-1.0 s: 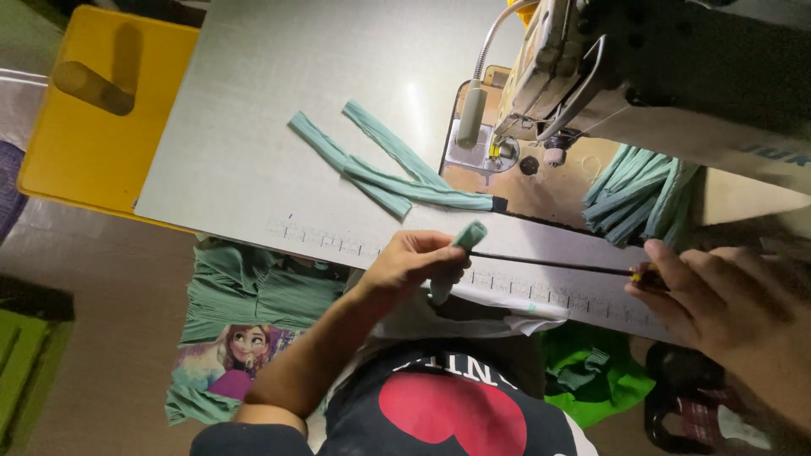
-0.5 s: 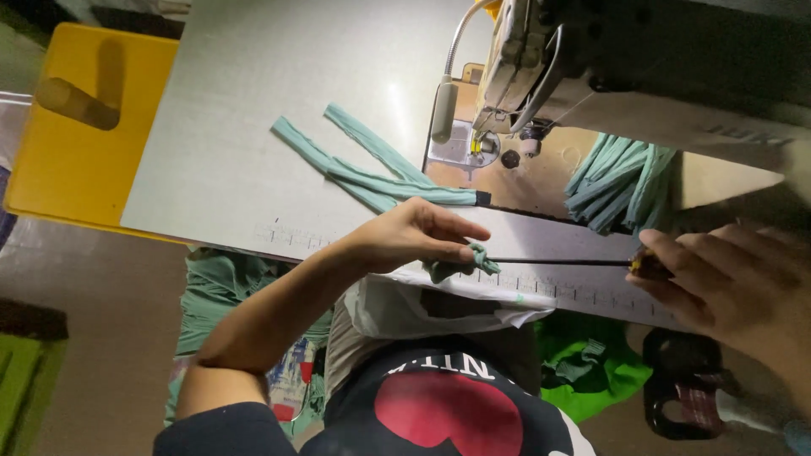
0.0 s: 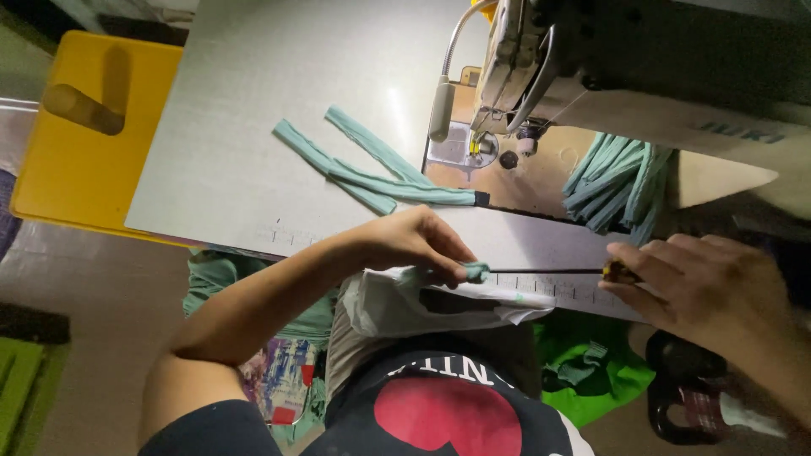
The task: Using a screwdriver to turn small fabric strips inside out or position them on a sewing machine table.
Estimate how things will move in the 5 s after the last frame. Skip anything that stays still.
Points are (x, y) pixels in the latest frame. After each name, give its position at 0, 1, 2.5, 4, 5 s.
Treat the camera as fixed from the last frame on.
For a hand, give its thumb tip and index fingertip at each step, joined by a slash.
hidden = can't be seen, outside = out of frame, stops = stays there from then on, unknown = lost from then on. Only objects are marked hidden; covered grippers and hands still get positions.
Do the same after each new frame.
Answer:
screwdriver with yellow and black handle: (577, 271) (456, 265) (454, 233) (759, 303) (749, 332)
mint green fabric strip: (464, 272) (422, 215) (457, 250) hidden hidden
left hand: (463, 273)/(478, 264) (411, 213)/(439, 220) (436, 242)/(464, 260) (629, 307)/(638, 297) (535, 194)/(537, 193)
right hand: (612, 285)/(617, 245) (474, 289)/(476, 316) (481, 290)/(459, 312) (626, 285)/(675, 308) (640, 295)/(655, 321)

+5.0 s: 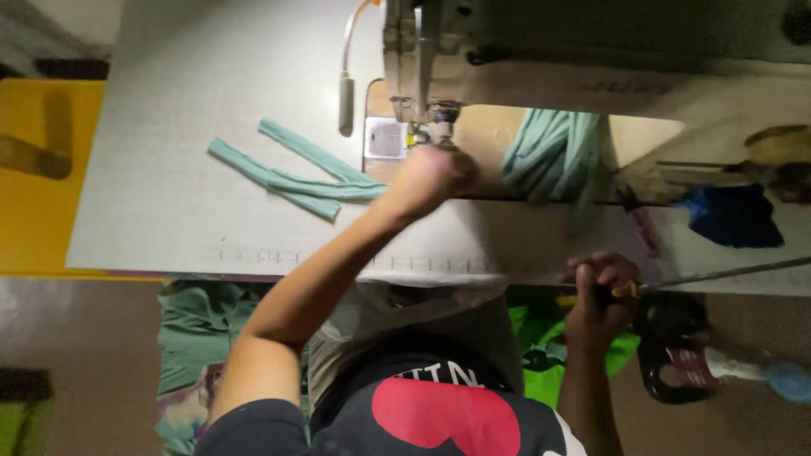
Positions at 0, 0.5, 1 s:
screwdriver with yellow and black handle: (678, 281) (491, 243) (514, 235)
mint green fabric strip: (337, 190) (353, 158) (363, 237)
left hand: (468, 179)/(471, 178) (357, 170)/(351, 154) (360, 242)/(377, 241)
right hand: (579, 262)/(596, 285) (506, 274)/(513, 251) (551, 256)/(554, 212)

